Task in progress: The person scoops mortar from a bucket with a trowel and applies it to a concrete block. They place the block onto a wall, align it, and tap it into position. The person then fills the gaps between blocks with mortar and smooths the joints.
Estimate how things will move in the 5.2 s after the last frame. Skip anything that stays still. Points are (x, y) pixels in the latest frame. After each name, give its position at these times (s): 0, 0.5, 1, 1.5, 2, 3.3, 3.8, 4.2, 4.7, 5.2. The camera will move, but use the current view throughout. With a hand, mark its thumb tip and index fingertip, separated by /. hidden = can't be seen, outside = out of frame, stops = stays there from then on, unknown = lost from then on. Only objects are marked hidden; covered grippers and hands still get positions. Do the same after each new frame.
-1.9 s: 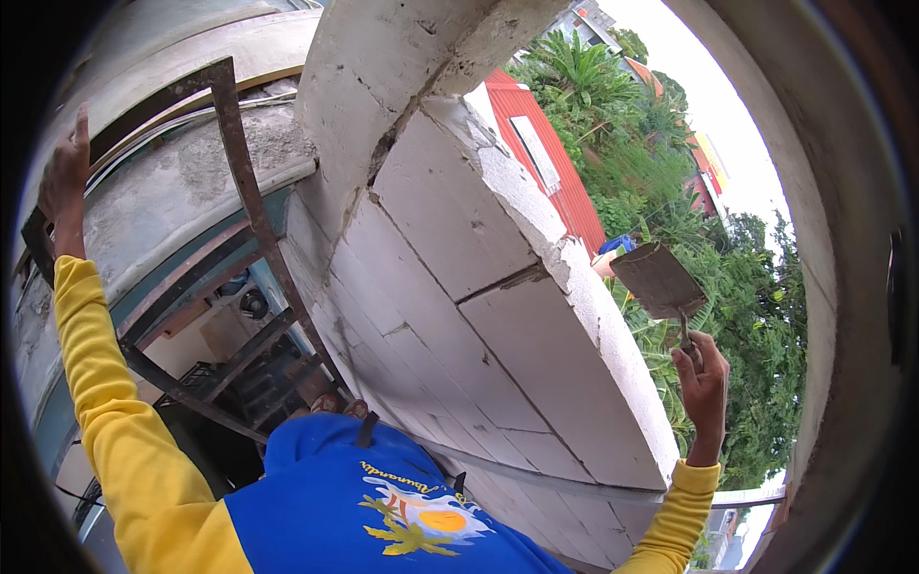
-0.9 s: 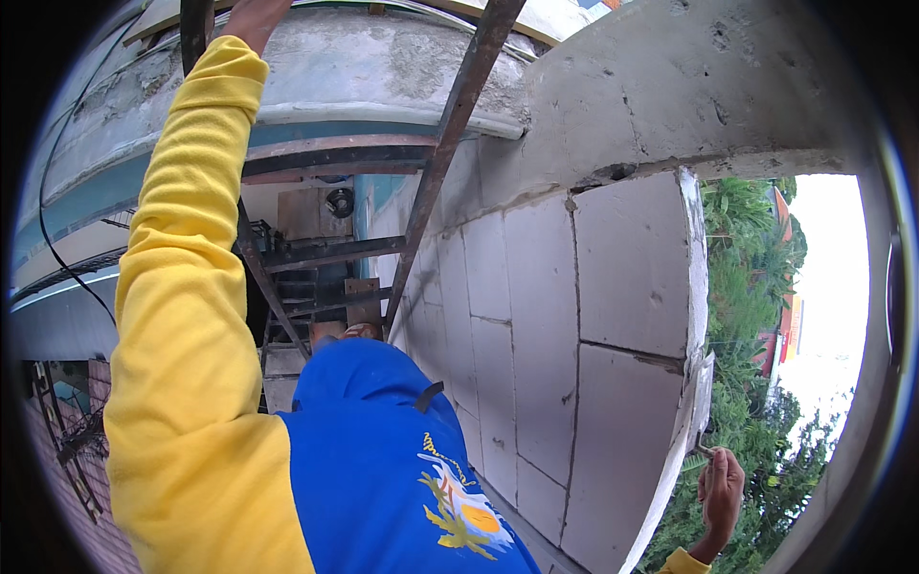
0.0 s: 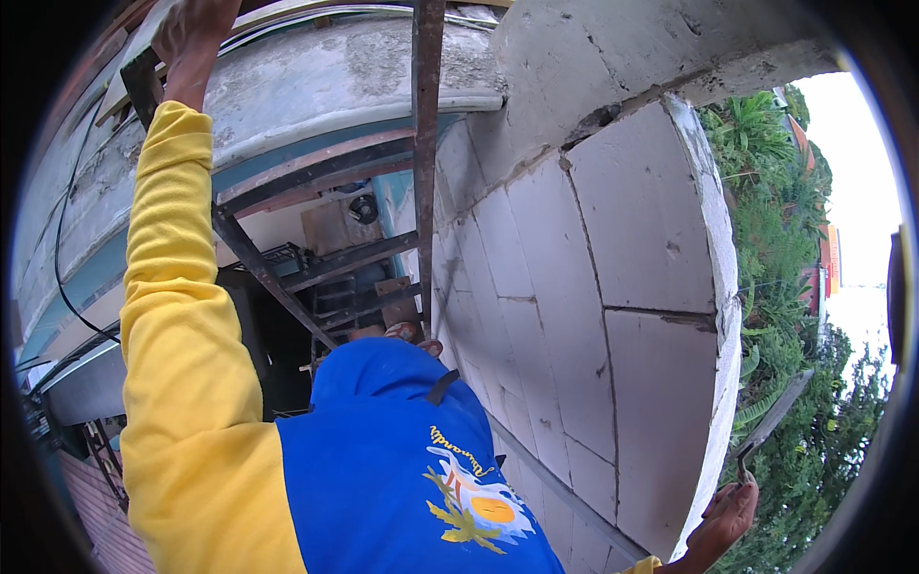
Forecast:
metal trowel with wooden handle: (771, 419) (764, 430) (703, 469) (531, 416) (519, 400) (547, 361) (540, 350) (539, 342) (531, 338) (534, 392)
right hand: (752, 485)/(741, 473) (735, 499)/(729, 486) (686, 515)/(672, 500) (544, 462)/(532, 467) (529, 444)/(519, 447) (564, 404)/(552, 413) (556, 393)/(544, 403) (551, 389)/(539, 396) (540, 389)/(531, 400) (534, 438)/(526, 442)

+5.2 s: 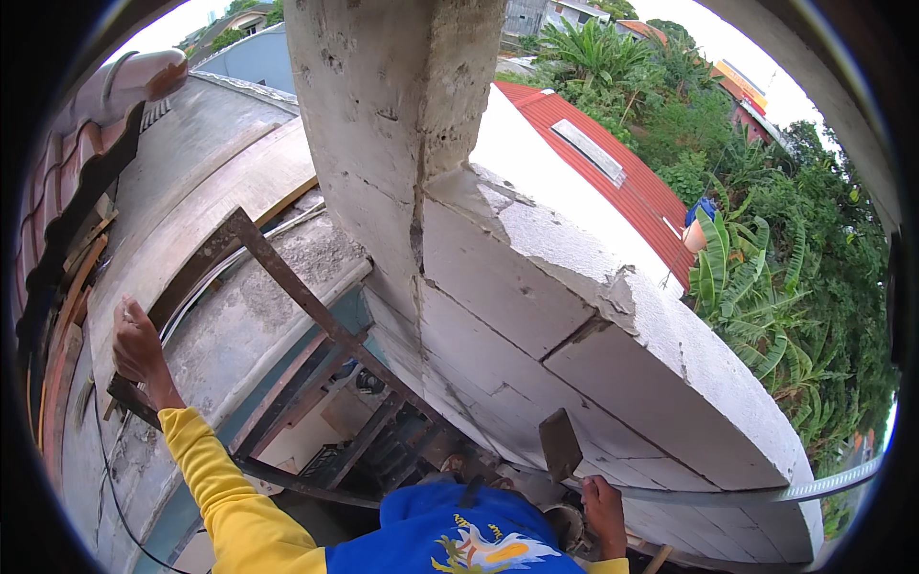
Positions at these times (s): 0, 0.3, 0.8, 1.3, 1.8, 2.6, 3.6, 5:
metal trowel with wooden handle: (561, 448) (570, 461) (593, 472) (598, 493) (605, 522) outside (565, 527) outside
left hand: (128, 296)/(123, 303) (126, 293)/(128, 301) (122, 294)/(125, 299) (139, 297)/(132, 300) (286, 384)/(276, 389) (519, 455)/(496, 454) (477, 513)/(493, 475) (558, 516)/(560, 508)
right hand: (586, 482)/(585, 488) (591, 494)/(591, 499) (614, 504)/(610, 500) (612, 522)/(615, 512) (599, 549)/(610, 546) outside (548, 533)/(550, 537) outside

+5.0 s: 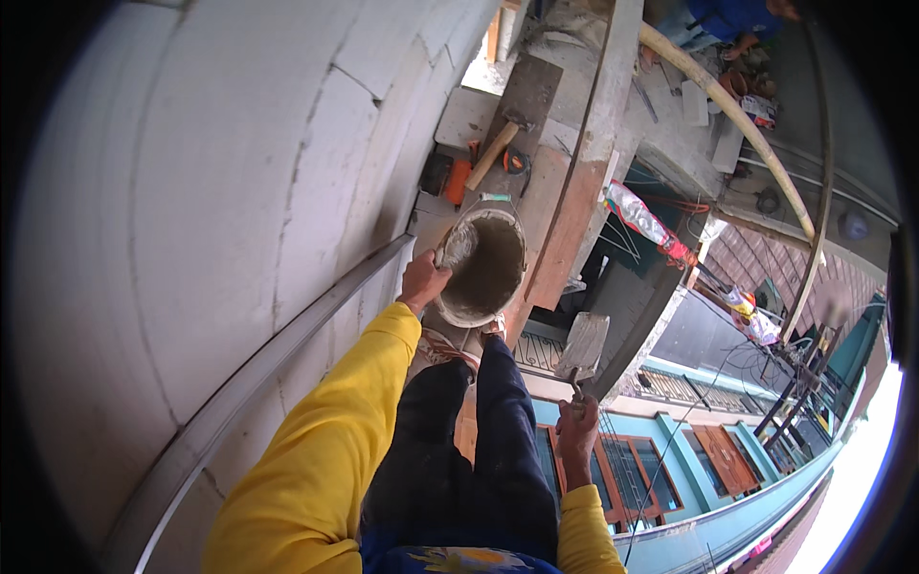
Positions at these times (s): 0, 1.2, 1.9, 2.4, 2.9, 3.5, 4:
metal trowel with wooden handle: (582, 349) hidden (333, 520) outside outside outside outside
round mortar bucket: (480, 267) (396, 425) (365, 552) outside outside outside outside
left hand: (447, 268)/(436, 260) (395, 445)/(410, 440) (411, 570)/(408, 558) outside outside outside outside
right hand: (563, 404)/(574, 402) (502, 385)/(496, 357) (351, 525)/(325, 497) outside/(347, 561) outside outside outside

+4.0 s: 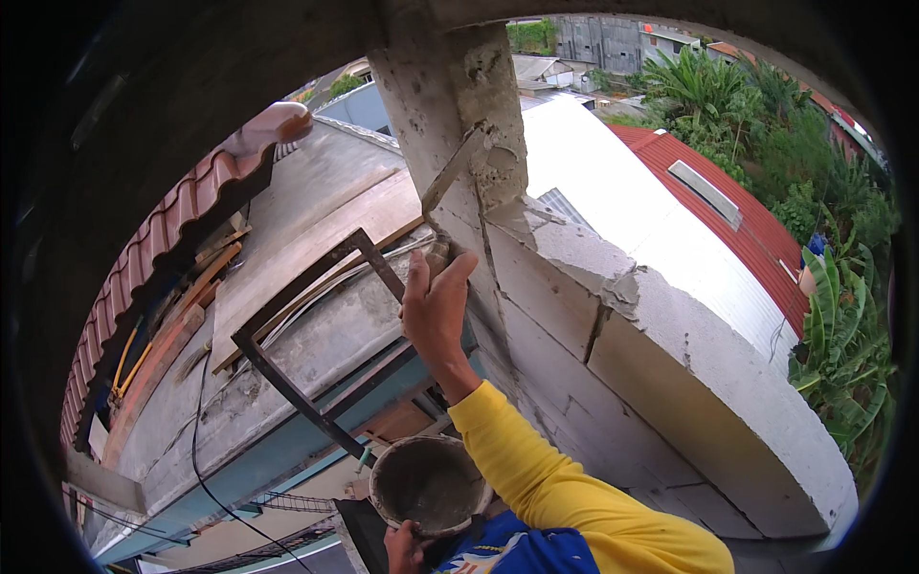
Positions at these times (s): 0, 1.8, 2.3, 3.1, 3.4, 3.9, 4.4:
metal trowel with wooden handle: (451, 172) (438, 443) (433, 452) (482, 150) (455, 111) (485, 157) (453, 132)
round mortar bucket: (428, 486) (442, 447) (446, 443) (441, 483) (429, 501) (419, 509) (420, 508)
left hand: (413, 524)/(404, 518) (435, 495)/(425, 482) (433, 490)/(424, 476) (425, 522)/(414, 516) (435, 542)/(417, 534) (405, 541)/(409, 540) (405, 539)/(411, 539)
right hand: (421, 252)/(446, 259) (480, 468)/(483, 449) (472, 472)/(480, 463) (441, 231)/(459, 233) (408, 200)/(431, 204) (430, 194)/(442, 208) (397, 206)/(431, 204)

